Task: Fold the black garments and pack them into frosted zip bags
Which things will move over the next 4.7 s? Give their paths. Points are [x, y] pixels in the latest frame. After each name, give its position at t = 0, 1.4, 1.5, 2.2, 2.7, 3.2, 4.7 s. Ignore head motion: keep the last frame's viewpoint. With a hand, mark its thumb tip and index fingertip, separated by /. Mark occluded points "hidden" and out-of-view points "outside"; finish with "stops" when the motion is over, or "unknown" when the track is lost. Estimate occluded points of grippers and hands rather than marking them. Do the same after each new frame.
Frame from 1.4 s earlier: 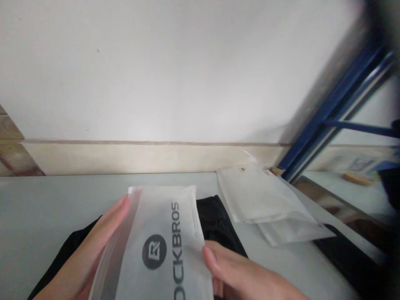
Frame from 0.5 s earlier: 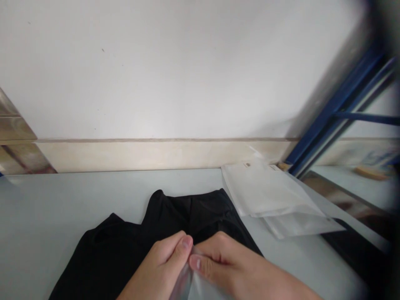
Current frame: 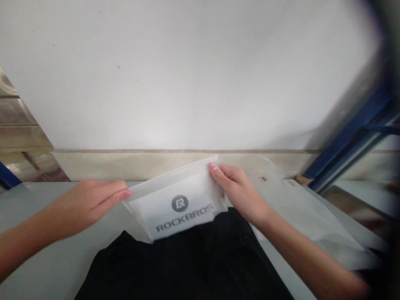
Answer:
frosted ROCKBROS zip bag with a garment: [178, 203] [149, 172] stops
black garment: [197, 265] [210, 287] [209, 285] [211, 275] [208, 275] [208, 285] [214, 298]
left hand: [127, 197]/[119, 209] [182, 217]/[181, 206] [181, 212]/[179, 209] [172, 205]/[169, 201] [175, 207]/[172, 201] [172, 227]/[175, 224] [176, 274]/[191, 269]
right hand: [208, 164]/[213, 186] [242, 210]/[236, 196] [235, 214]/[231, 198] [244, 209]/[240, 206] [238, 209]/[233, 209] [241, 230]/[235, 229] [262, 269]/[245, 260]

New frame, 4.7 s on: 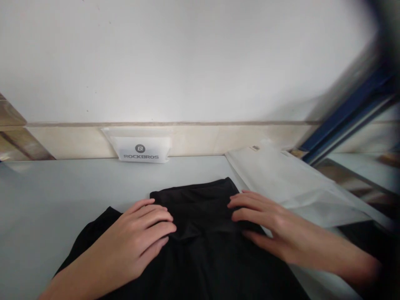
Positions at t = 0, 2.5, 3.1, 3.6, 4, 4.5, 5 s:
black garment: [200, 254] [189, 279] [200, 265] [181, 276] [166, 283] [189, 250] [184, 263]
right hand: [250, 229]/[235, 223] [253, 225]/[244, 213] [215, 229]/[201, 205] [245, 217]/[226, 194] [233, 233]/[211, 216] [91, 297]/[99, 269] [78, 271]/[80, 261]

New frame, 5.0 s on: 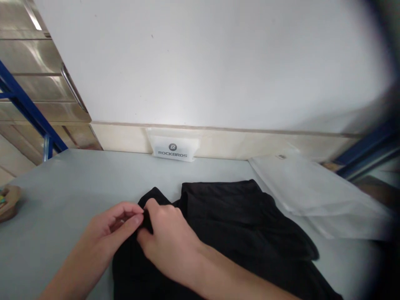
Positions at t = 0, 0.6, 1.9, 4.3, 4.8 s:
black garment: [222, 238] [225, 228] [233, 229] hidden [234, 250]
left hand: [141, 214]/[142, 216] [220, 216]/[213, 187] [197, 256]/[225, 223] unknown
right hand: [145, 228]/[143, 222] [233, 205]/[222, 185] [271, 232]/[242, 223] unknown

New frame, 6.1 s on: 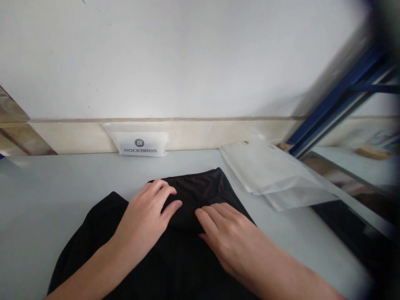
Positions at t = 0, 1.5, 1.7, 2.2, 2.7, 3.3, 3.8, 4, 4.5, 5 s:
black garment: [186, 217] [169, 208] [169, 210] [190, 209] [181, 208] [172, 210] [181, 201] [191, 209] [188, 217] [191, 214]
frosted ROCKBROS zip bag: [259, 167] [259, 167] [250, 155] [172, 167] [191, 162] [194, 167] [183, 185] [187, 196] [178, 205] [184, 204]
left hand: [179, 200]/[177, 200] [167, 187]/[173, 193] [166, 187]/[173, 191] [182, 195]/[189, 187] [177, 190]/[181, 182] [169, 184]/[171, 174] [177, 186]/[181, 180] [188, 210]/[192, 186] [186, 206]/[187, 184] [161, 182]/[169, 179]
right hand: [207, 231]/[199, 226] [241, 168]/[241, 167] [242, 161]/[241, 167] [196, 203]/[196, 216] [205, 174]/[204, 177] [195, 203]/[188, 202] unknown

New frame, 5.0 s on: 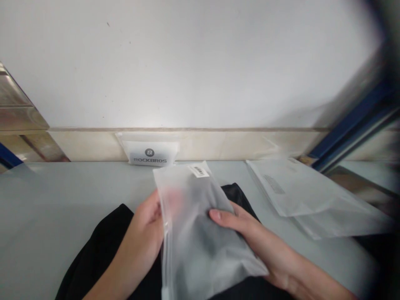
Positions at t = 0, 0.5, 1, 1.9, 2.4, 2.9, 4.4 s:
black garment: [209, 242] [215, 234] hidden hidden hidden hidden hidden
frosted ROCKBROS zip bag: [203, 232] [206, 227] [237, 218] [206, 152] stops
black garment: [241, 204] [241, 204] [241, 204] [241, 204] [206, 252] [202, 284] [206, 285]
left hand: [174, 200]/[182, 197] [213, 261]/[224, 258] [204, 205]/[201, 208] [177, 137]/[178, 131] [172, 204]/[172, 192] [164, 200]/[163, 199] [162, 242]/[152, 245]
right hand: [210, 209]/[200, 201] [225, 201]/[219, 179] [285, 242]/[273, 263] [229, 140]/[228, 143] [226, 201]/[215, 193] [239, 200]/[231, 191] [250, 229]/[249, 233]

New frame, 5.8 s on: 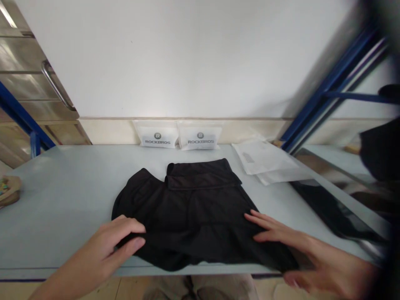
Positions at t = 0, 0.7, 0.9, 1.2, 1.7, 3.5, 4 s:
black garment: [200, 221] [198, 206] [200, 195] [202, 203] [199, 202] [194, 203] [194, 201]
left hand: [142, 237]/[147, 238] [144, 202]/[141, 195] [171, 189]/[173, 180] [194, 189]/[194, 177] [189, 188]/[192, 178] [129, 204]/[121, 206] [129, 205]/[124, 204]
right hand: [281, 272]/[257, 238] [243, 183]/[240, 177] [229, 182]/[222, 167] [208, 189]/[200, 174] [209, 191]/[200, 174] [219, 173]/[213, 168] [220, 174]/[213, 168]

